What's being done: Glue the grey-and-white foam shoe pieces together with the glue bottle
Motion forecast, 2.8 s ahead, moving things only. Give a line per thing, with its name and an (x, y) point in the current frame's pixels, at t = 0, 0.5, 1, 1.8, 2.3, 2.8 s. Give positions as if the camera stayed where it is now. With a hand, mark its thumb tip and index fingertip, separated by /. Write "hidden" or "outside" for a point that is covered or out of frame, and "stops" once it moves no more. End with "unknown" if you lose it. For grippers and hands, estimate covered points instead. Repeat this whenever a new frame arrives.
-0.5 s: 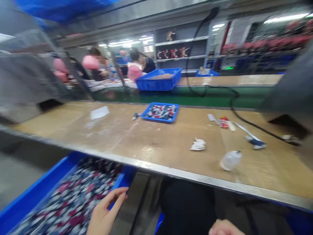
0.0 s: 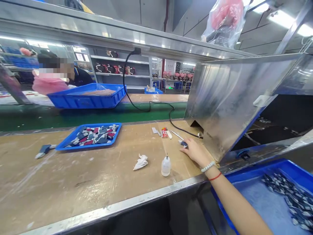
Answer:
grey-and-white foam shoe piece: (184, 144) (180, 207) outside outside outside outside
right hand: (180, 146)/(182, 143) (193, 216)/(175, 209) outside outside outside outside

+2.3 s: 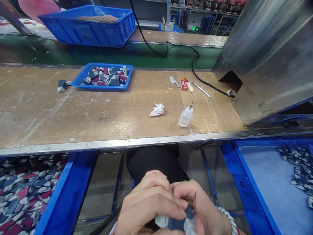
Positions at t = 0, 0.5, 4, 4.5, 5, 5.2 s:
grey-and-white foam shoe piece: (176, 223) (182, 220) hidden hidden (154, 121) (156, 120)
translucent needle-tip glue bottle: (186, 117) (186, 117) hidden hidden (177, 115) (178, 114)
left hand: outside/(183, 218) outside/(196, 213) unknown
right hand: outside/(180, 215) (200, 234)/(180, 217) unknown

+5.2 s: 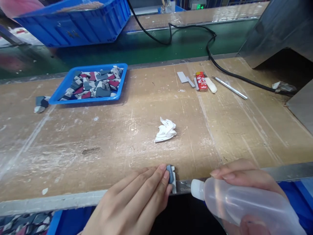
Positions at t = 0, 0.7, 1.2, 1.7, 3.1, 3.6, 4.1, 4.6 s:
grey-and-white foam shoe piece: (170, 177) (168, 172) (167, 172) (168, 173) (151, 184) stops
translucent needle-tip glue bottle: (242, 206) (236, 212) (231, 217) (254, 217) hidden (199, 234) stops
left hand: (161, 189)/(172, 184) (163, 177)/(168, 182) (162, 173)/(168, 182) (161, 179)/(167, 183) (154, 192)/(160, 170) (155, 191)/(158, 168) stops

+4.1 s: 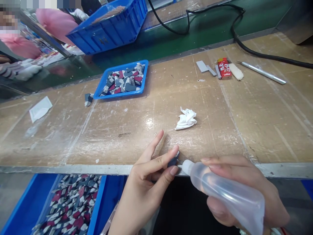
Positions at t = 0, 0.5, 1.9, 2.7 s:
grey-and-white foam shoe piece: (173, 161) (173, 160) hidden outside
translucent needle-tip glue bottle: (225, 192) (225, 191) (248, 123) (248, 123)
right hand: (202, 189)/(210, 170) (205, 197)/(212, 169) unknown

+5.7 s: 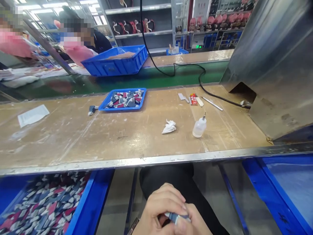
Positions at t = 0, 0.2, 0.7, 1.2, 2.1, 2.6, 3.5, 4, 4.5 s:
grey-and-white foam shoe piece: (176, 217) (177, 218) (182, 224) (190, 234) outside (188, 234) (188, 234) (188, 234) outside
left hand: outside/(189, 217) outside/(190, 220) outside/(194, 224) outside/(202, 234) outside outside outside outside outside

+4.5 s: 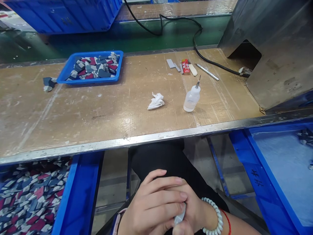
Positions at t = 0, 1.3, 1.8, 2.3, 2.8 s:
left hand: (177, 223)/(186, 214) (199, 200)/(197, 198) (194, 208)/(198, 206) (194, 207)/(197, 206) (191, 200)/(198, 198)
right hand: outside/(162, 219) (184, 192)/(173, 194) unknown

